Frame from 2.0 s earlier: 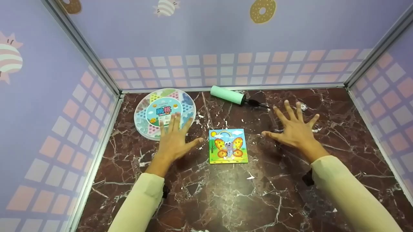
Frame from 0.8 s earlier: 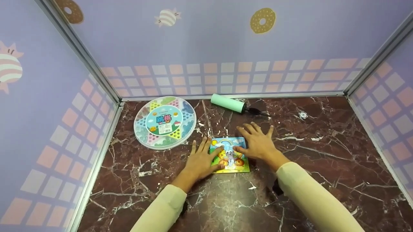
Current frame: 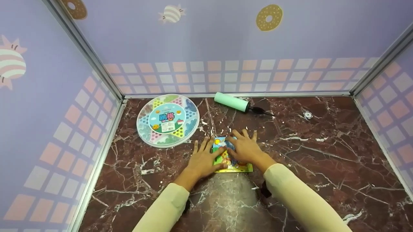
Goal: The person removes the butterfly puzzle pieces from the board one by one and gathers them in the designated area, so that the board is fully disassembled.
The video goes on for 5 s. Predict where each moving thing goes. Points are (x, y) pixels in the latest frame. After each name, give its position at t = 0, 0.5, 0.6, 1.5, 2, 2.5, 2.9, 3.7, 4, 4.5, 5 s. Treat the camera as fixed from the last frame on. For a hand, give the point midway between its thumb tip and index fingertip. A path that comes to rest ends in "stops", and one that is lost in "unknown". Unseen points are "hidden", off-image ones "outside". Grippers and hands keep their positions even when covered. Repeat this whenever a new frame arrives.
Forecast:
puzzle piece with yellow sun: (221, 143) (221, 143) (221, 143) (219, 144) (220, 144) (220, 143) (220, 143) (222, 141) (226, 139) (239, 138) (252, 136)
right hand: (223, 141) (219, 143) (218, 143) (217, 143) (218, 143) (216, 141) (214, 141) (220, 142) (224, 141) (237, 138) (250, 135)

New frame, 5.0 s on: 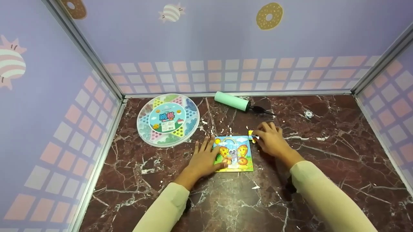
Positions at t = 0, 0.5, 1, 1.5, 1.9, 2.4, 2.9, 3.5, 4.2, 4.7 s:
puzzle piece with yellow sun: (252, 135) (260, 135) (262, 135) stops
right hand: (250, 134) (258, 133) (262, 134) (262, 134) (262, 134) (263, 134) (260, 135) (258, 134) (239, 138) (230, 141)

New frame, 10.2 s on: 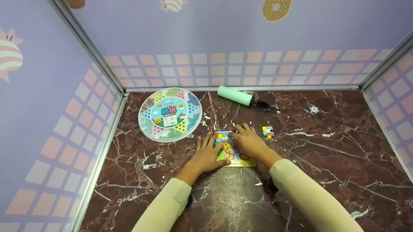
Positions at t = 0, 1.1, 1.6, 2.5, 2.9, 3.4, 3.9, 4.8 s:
blue puzzle piece with rainbow: (232, 137) (249, 134) (259, 133) (278, 131) stops
right hand: (227, 136) (246, 135) (256, 131) (274, 129) (276, 129) stops

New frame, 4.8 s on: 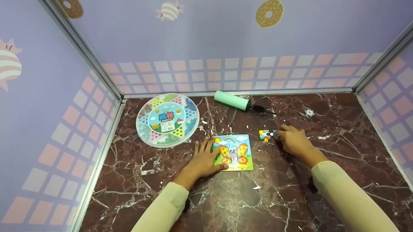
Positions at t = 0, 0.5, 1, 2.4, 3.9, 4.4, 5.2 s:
right hand: (275, 133) (277, 135) (277, 135) (267, 129) (238, 140) (234, 139) (234, 140)

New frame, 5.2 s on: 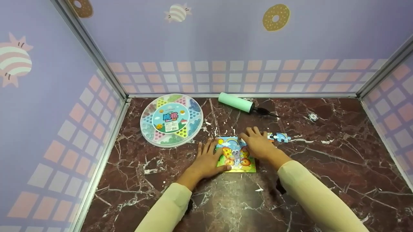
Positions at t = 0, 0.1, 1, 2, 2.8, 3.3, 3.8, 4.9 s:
blue puzzle piece with cloud: (243, 142) (243, 142) (243, 142) (243, 142) (243, 143) (244, 143) (245, 142) (257, 141)
right hand: (237, 142) (238, 141) (238, 142) (238, 142) (237, 142) (238, 144) (239, 146) (257, 145)

